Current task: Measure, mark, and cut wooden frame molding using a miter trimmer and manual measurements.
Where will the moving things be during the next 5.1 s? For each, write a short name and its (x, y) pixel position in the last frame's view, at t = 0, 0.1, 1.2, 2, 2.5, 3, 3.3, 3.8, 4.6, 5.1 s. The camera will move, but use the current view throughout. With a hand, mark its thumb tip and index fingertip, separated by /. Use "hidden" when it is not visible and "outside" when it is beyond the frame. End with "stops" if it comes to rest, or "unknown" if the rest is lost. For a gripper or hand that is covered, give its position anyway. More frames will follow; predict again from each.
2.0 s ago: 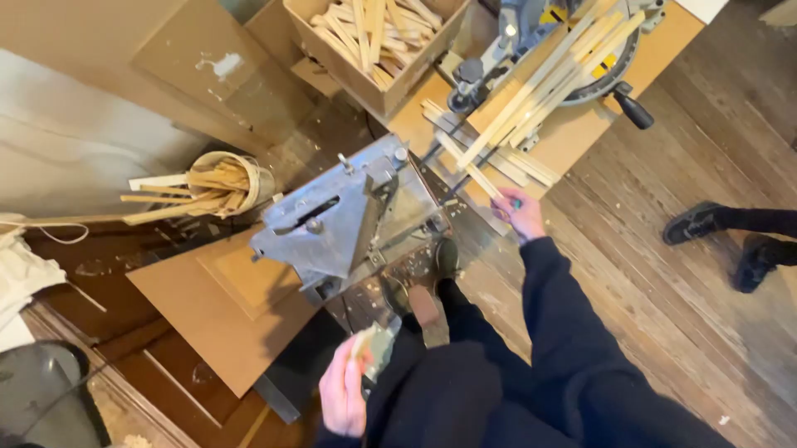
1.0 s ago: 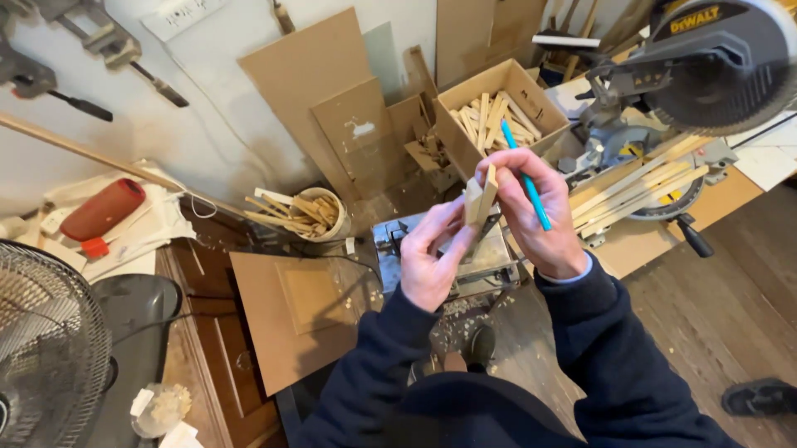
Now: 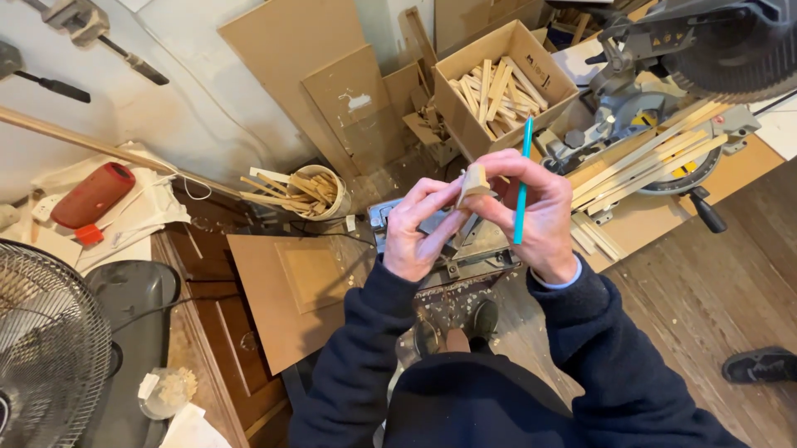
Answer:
teal pencil: (523, 182) (518, 180) (617, 269) (552, 212) (547, 220) (533, 231) (525, 238) (525, 238) hidden hidden
short wooden molding piece: (468, 193) (462, 194) (390, 302) (367, 264) (368, 266) (367, 269) (383, 268) stops
short wooden molding piece: (478, 189) (472, 189) (593, 287) hidden hidden hidden hidden hidden hidden hidden
left hand: (462, 216)/(462, 181) (460, 216)/(456, 180) (378, 322)/(381, 305) (412, 271)/(405, 254) (412, 268)/(406, 258) (414, 270)/(411, 261) (413, 270)/(412, 258) (412, 274)/(415, 257) (412, 271)/(413, 264) (414, 272)/(412, 267)
right hand: (469, 203)/(475, 171) (463, 201)/(469, 168) (601, 244)/(602, 243) (529, 215)/(532, 210) (531, 222)/(523, 227) (527, 228)/(527, 233) (515, 225)/(522, 214) (518, 226)/(520, 219) (541, 231)/(534, 234) (547, 234)/(533, 230)

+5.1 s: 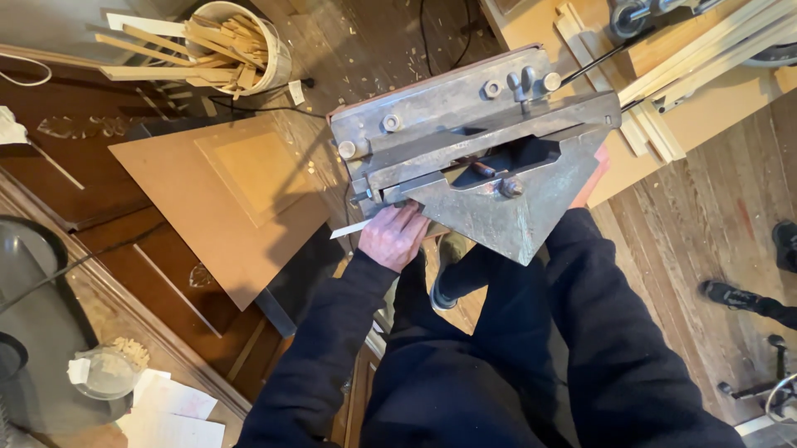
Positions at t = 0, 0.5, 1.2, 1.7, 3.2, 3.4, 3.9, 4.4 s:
teal pencil: hidden (574, 158) (625, 147) outside outside outside outside outside
short wooden molding piece: (374, 223) (384, 223) (405, 243) (657, 304) (788, 277) outside outside (718, 35)
short wooden molding piece: hidden hidden (609, 122) outside outside outside outside outside
left hand: (425, 224)/(423, 218) (421, 225)/(430, 205) (414, 248)/(418, 232) (653, 316)/(681, 244) (716, 285)/(740, 245) (774, 285)/(788, 256) outside (739, 12)/outside
right hand: (598, 142)/(577, 136) (566, 137)/(572, 126) (623, 123)/(621, 114) outside outside/(761, 220) outside outside outside

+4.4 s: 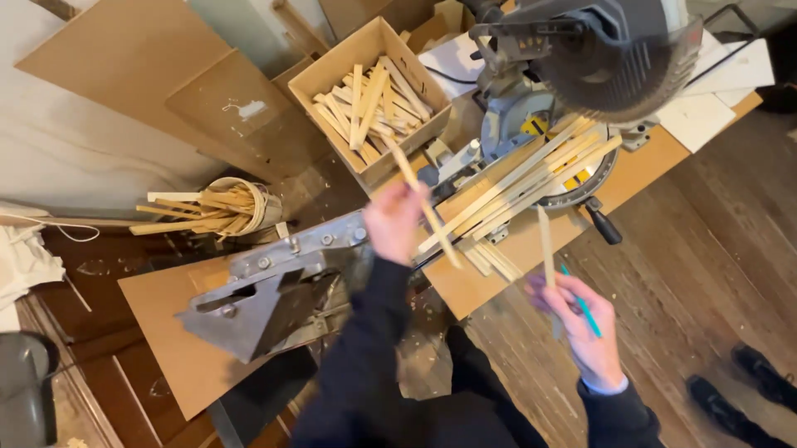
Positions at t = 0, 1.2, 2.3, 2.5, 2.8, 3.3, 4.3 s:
teal pencil: (582, 304) (656, 335) (524, 442) outside outside outside outside
short wooden molding piece: (548, 264) (623, 304) (490, 447) outside (484, 426) (461, 436) outside
long wooden molding strip: hidden (537, 180) (466, 419) outside outside outside outside
left hand: (421, 190)/(415, 181) (484, 228)/(484, 206) outside outside/(347, 436) outside/(342, 426) (328, 443)/(352, 418) outside
right hand: (547, 295)/(538, 276) (630, 325)/(627, 313) outside/(483, 426) outside outside/(480, 436) outside/(466, 440) outside

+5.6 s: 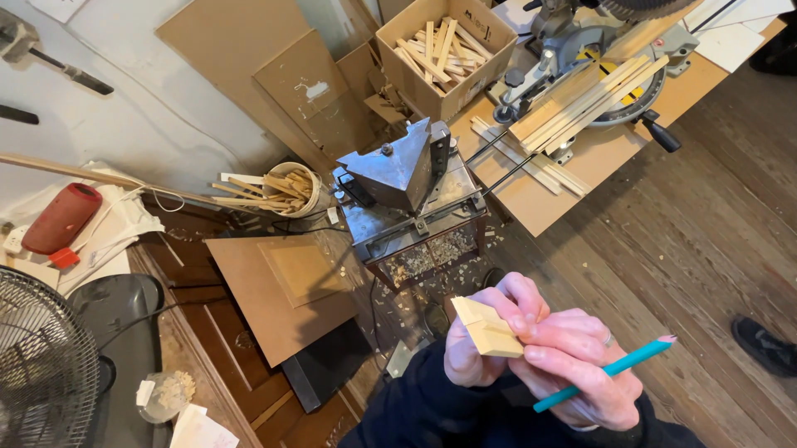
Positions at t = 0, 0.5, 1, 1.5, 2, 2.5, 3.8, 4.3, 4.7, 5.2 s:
teal pencil: (605, 373) (606, 381) (601, 377) (627, 375) (570, 349) (616, 330) (610, 301) (548, 293) (550, 289) (608, 343)
short wooden molding piece: (496, 339) (494, 346) (491, 346) (480, 332) (473, 341) (469, 318) (427, 297) (467, 307) (476, 305) (519, 336)
long wooden molding strip: (476, 314) (475, 319) (477, 320) (486, 313) (470, 306) (492, 306) (492, 304) (458, 277) (467, 276) (496, 311)
left hand: (477, 340)/(519, 334) (476, 340)/(516, 339) (550, 376)/(529, 320) (496, 356)/(513, 302) (504, 333)/(512, 310) (487, 343)/(501, 293) (438, 319)/(452, 269) (517, 316)/(517, 279) (519, 321)/(517, 269) (536, 320)/(537, 291)
right hand: (498, 350)/(534, 343) (494, 359)/(532, 352) (510, 365)/(535, 349) (524, 371)/(556, 345) (467, 361)/(479, 322) (491, 355)/(533, 301) (511, 341)/(515, 280) (456, 330)/(449, 289) (465, 325)/(461, 285) (478, 306)/(517, 297)

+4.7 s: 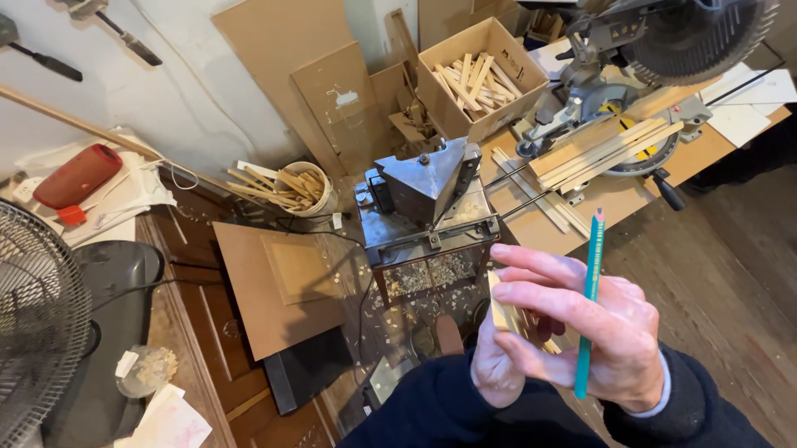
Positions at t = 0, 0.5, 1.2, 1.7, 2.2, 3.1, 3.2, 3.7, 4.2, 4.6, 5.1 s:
teal pencil: (589, 302) (649, 353) (675, 387) (666, 385) (651, 378) (671, 369) (695, 374) (599, 346) (595, 330) (588, 324) (603, 313)
short wooden molding piece: (503, 317) (547, 349) (558, 362) (552, 364) (547, 358) (535, 340) (490, 305) (422, 282) (405, 310) (404, 300) (402, 288)
long wooden molding strip: (497, 289) (526, 323) (537, 333) (532, 334) (529, 330) (526, 319) (507, 300) (574, 334) (551, 321) (549, 317) (564, 310)
left hand: (538, 339)/(537, 291) (557, 339)/(557, 313) (545, 351)/(557, 316) (527, 349)/(555, 324) (543, 342)/(507, 353) (526, 346)/(543, 328) (518, 317)/(520, 292) (376, 266)/(409, 239) (356, 320)/(394, 273) (355, 309)/(401, 269) (499, 319)/(483, 271)
right hand: (499, 331)/(505, 290) (520, 311)/(563, 304) (521, 346)/(572, 329) (524, 347)/(572, 332) (528, 327)/(568, 322) (524, 342)/(580, 340) (558, 365)/(616, 331) (533, 342)/(545, 311) (521, 365)/(530, 319) (518, 348)/(520, 307) (537, 337)/(543, 290)

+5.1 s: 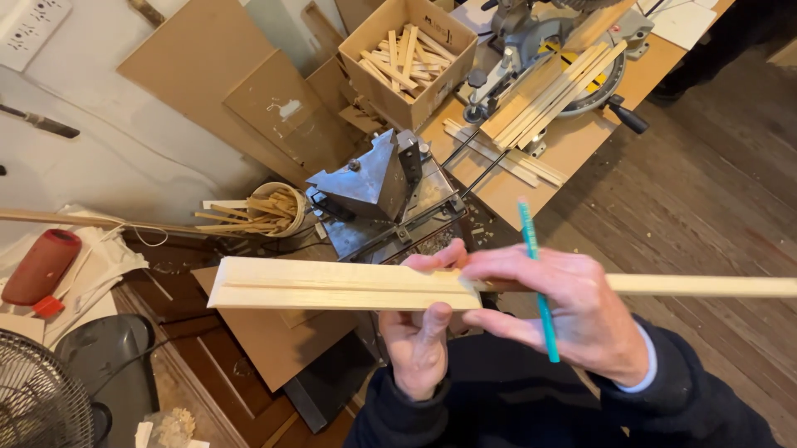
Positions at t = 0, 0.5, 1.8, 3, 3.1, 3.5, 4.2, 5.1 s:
teal pencil: (538, 280) (563, 322) (558, 339) (707, 245) (713, 241) (684, 225) (646, 180) (461, 192)
short wooden molding piece: (344, 297) (318, 288) (311, 310) (509, 181) (500, 184) (471, 183) (496, 125) hidden
long wooden molding strip: (511, 280) (488, 262) (486, 272) (670, 227) (661, 212) (625, 196) (572, 189) (411, 201)
left hand: (446, 305)/(428, 257) (411, 290)/(401, 245) (430, 306)/(412, 254) (542, 200)/(537, 186) (531, 202)/(525, 189) (489, 200)/(475, 198) (537, 242)/(542, 228) (347, 250)/(352, 231)
right hand: (479, 319)/(476, 270) (537, 307)/(518, 266) (518, 314)/(502, 295) (670, 246)/(676, 229) (680, 238)/(685, 220) (660, 225)/(656, 207) (620, 192)/(606, 173) (444, 198)/(438, 186)

